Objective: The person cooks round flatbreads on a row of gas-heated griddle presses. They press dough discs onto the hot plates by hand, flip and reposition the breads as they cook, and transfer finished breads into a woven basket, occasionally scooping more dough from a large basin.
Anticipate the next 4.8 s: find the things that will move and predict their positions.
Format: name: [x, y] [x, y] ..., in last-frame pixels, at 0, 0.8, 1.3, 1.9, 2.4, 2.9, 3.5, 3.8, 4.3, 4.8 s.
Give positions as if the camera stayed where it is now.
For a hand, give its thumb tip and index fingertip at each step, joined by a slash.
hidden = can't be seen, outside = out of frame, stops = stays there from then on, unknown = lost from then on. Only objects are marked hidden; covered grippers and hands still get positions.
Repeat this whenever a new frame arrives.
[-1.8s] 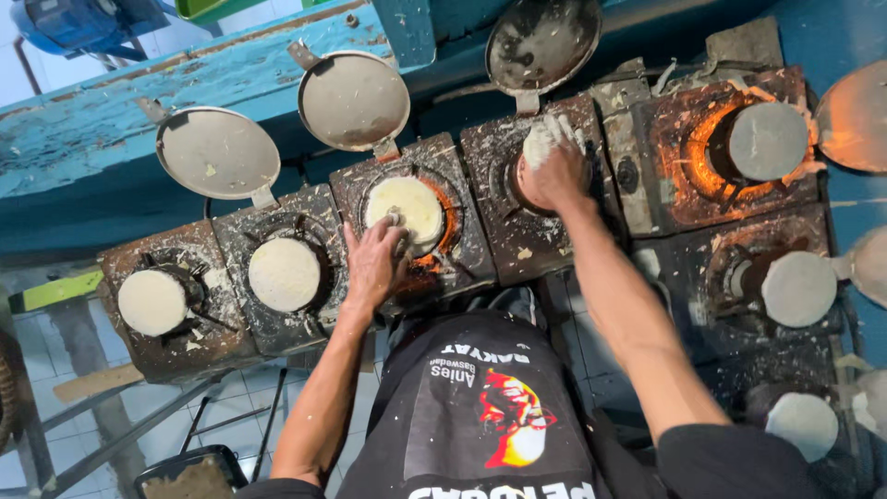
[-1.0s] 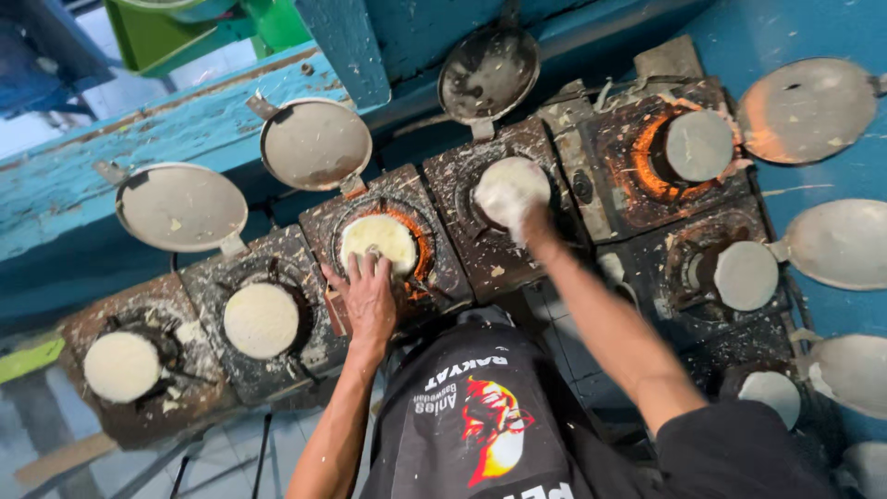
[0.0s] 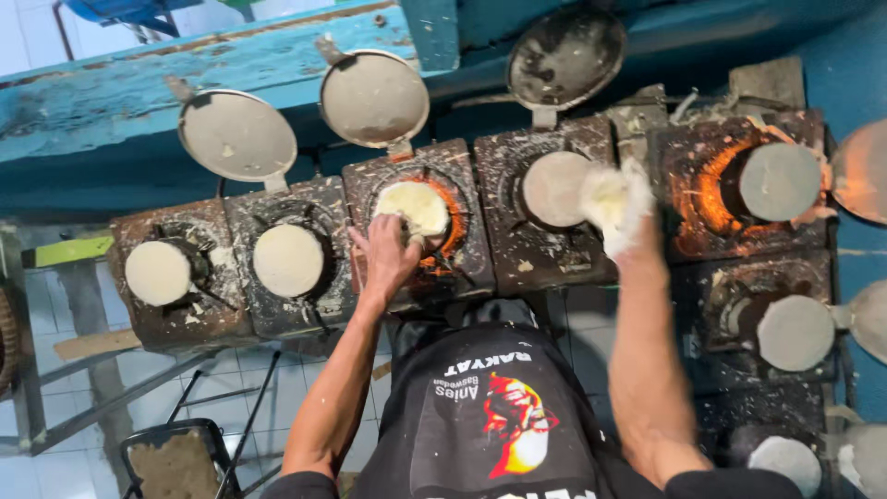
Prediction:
lump of white dough: [614, 202] [413, 224] [400, 225] [381, 217] [343, 223] [488, 276] [289, 235] [312, 250] [316, 240] [287, 246]
stack of thin round flatbreads: [412, 212] [287, 254] [298, 252] [294, 252] [294, 253] [246, 220] [168, 260] stops
left hand: [414, 233]/[401, 221] [291, 294]/[286, 276] [294, 294]/[296, 271] [292, 297]/[289, 276] [293, 307]/[291, 277] [226, 247]/[215, 232] [186, 304]/[170, 283] [192, 289]/[174, 271] [191, 301]/[172, 275] [188, 301]/[174, 281]
right hand: [644, 166]/[611, 167] [399, 246]/[394, 214] [366, 239]/[381, 207] [360, 235]/[366, 202] [342, 239]/[327, 224] [504, 240]/[485, 237] [278, 258]/[272, 229] [299, 261]/[307, 227] [291, 244]/[302, 218] [277, 235]/[297, 219]

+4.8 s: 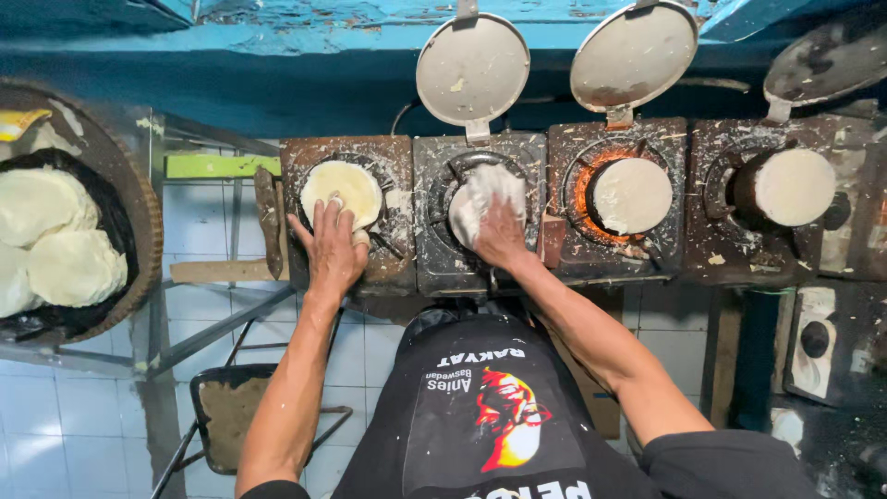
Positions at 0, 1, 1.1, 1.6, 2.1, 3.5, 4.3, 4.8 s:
lump of white dough: [486, 200] [574, 212] [526, 235] [441, 242] [416, 264] [353, 210] [367, 206] [452, 179]
stack of thin round flatbreads: [341, 195] [340, 173] [300, 178] [73, 259] [85, 263] [82, 272] stops
left hand: [359, 241]/[350, 216] [331, 207]/[322, 193] [278, 206]/[273, 191] [35, 290]/[14, 284] [62, 285]/[16, 307] [286, 232]/[319, 219] [286, 232]/[322, 222] [282, 233]/[312, 221]
right hand: [486, 186]/[498, 173] [607, 187]/[564, 187] [564, 198]/[521, 200] [458, 209]/[428, 212] [435, 235]/[415, 221] [334, 232]/[331, 201] [349, 204]/[368, 182] [445, 173]/[452, 169]

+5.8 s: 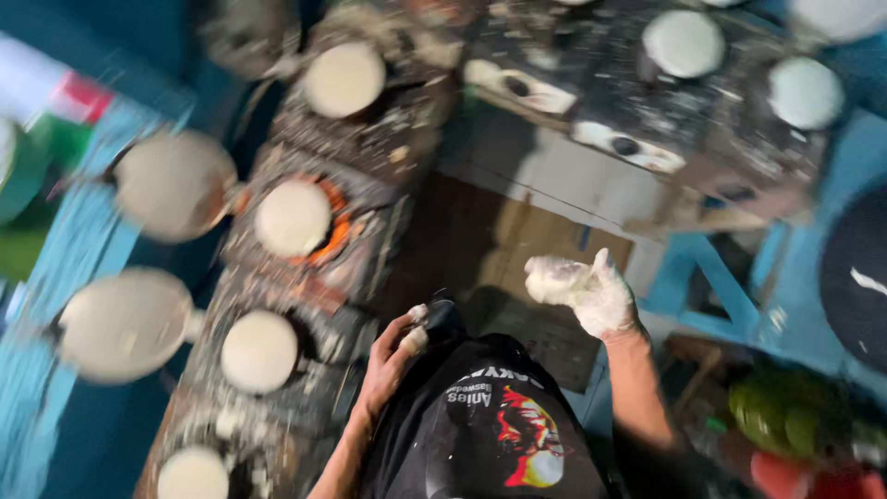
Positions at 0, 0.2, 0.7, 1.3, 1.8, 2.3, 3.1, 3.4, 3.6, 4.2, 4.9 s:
lump of white dough: [571, 283] [642, 243] outside outside outside [840, 304] outside outside outside outside outside
stack of thin round flatbreads: [805, 93] [805, 93] [805, 93] [805, 93] [805, 93] [805, 93] [805, 93] [805, 93] [805, 93] [818, 99] outside
left hand: [419, 336]/[420, 314] [462, 294]/[467, 277] [588, 213]/[594, 207] outside outside outside outside outside [854, 157]/[885, 111] [827, 132]/[814, 83] [756, 9]/outside
right hand: [612, 246]/[556, 249] [685, 234]/[634, 219] outside outside outside [832, 296]/[826, 304] outside outside outside outside outside

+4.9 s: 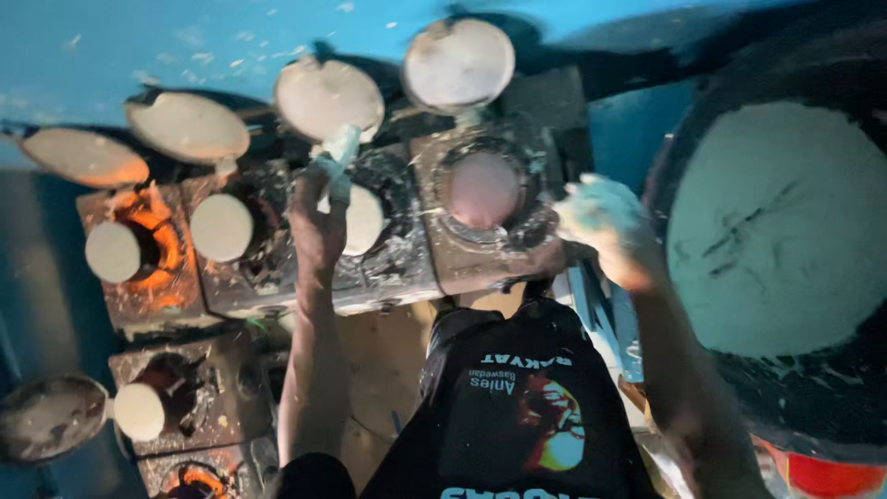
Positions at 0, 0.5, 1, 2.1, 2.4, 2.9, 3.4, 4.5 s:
lump of white dough: [599, 212] [472, 201] [460, 211] [532, 213] [563, 210] [560, 230] [473, 228] [341, 242]
stack of thin round flatbreads: [337, 155] [350, 217] [356, 216] [348, 212] [346, 216] [351, 213] [241, 178] [229, 221]
left hand: [347, 193]/[337, 176] [360, 251]/[358, 232] [373, 256]/[364, 233] [385, 220]/[358, 209] [387, 227]/[353, 214] [383, 238]/[361, 215] [236, 205]/[225, 187] [250, 244]/[236, 223]
right hand: [608, 205]/[586, 187] [458, 238]/[445, 212] [449, 237]/[442, 208] [541, 191]/[526, 175] [563, 185]/[547, 170] [564, 225]/[552, 207] [469, 213]/[461, 197] [335, 260]/[327, 245]

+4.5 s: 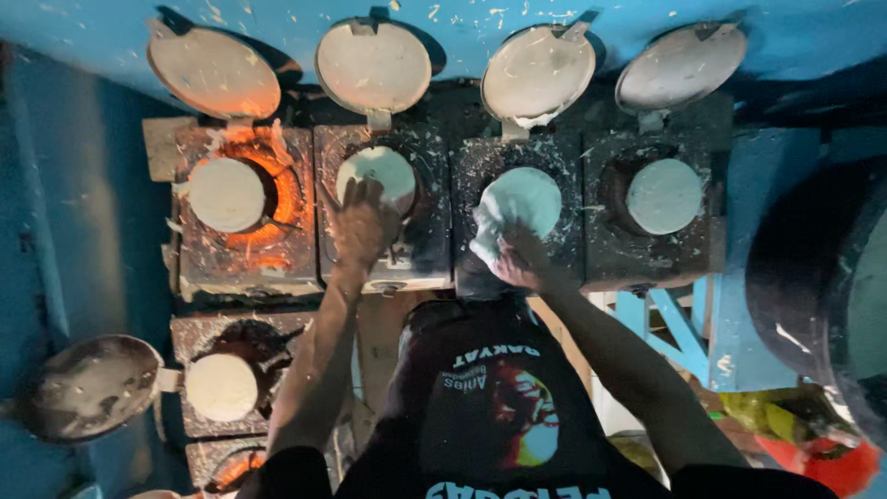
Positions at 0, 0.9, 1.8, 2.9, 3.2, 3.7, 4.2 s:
lump of white dough: [499, 226] [564, 224] [385, 183] [403, 171] [374, 184] [416, 160] [414, 172]
stack of thin round flatbreads: [376, 182] [372, 188] [163, 360] [221, 382] [211, 387] [227, 195] [211, 182]
left hand: [395, 211]/[380, 185] [401, 228]/[380, 191] [192, 376]/[174, 364] [263, 405]/[222, 390] [246, 393]/[206, 375] [264, 238]/[236, 212] [200, 189]/[193, 175]
right hand: [488, 244]/[482, 226] [557, 224]/[555, 206] [385, 193]/[366, 180] [391, 195]/[388, 162] [371, 208]/[365, 177] [418, 160]/[418, 139] [416, 144]/[393, 155]

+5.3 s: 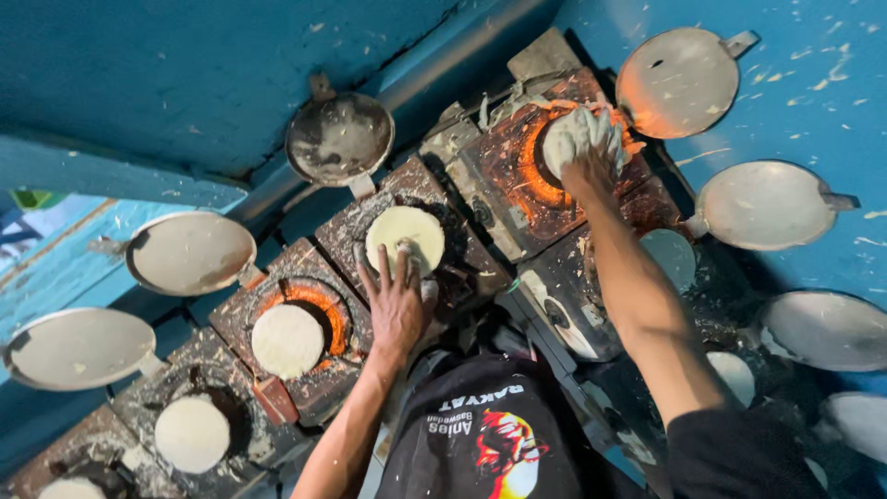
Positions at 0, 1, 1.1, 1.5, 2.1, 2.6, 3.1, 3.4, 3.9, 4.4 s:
lump of white dough: [581, 141] [676, 129] [674, 138] [637, 166] [400, 234] [411, 225] [387, 249] [379, 241] [421, 224] [368, 261]
stack of thin round flatbreads: [405, 241] [400, 242] [400, 243] [398, 238] [245, 284] [281, 332] [282, 328] [282, 329] [286, 329] [149, 362]
left hand: [430, 295]/[413, 264] [423, 283]/[409, 257] [426, 286]/[410, 257] [414, 272]/[405, 248] [270, 315]/[251, 297] [304, 366]/[291, 347] [312, 358]/[295, 340] [314, 368]/[295, 344] [315, 370]/[295, 344] [148, 389]/[138, 373]
right hand: [560, 149]/[569, 111] [692, 106]/[658, 107] [705, 97]/[658, 99] [674, 119]/[644, 137] [388, 245]/[373, 241] [401, 238]/[409, 204] [372, 258]/[364, 235] [367, 239]/[360, 216] [429, 184]/[406, 194] [348, 244]/[337, 247]

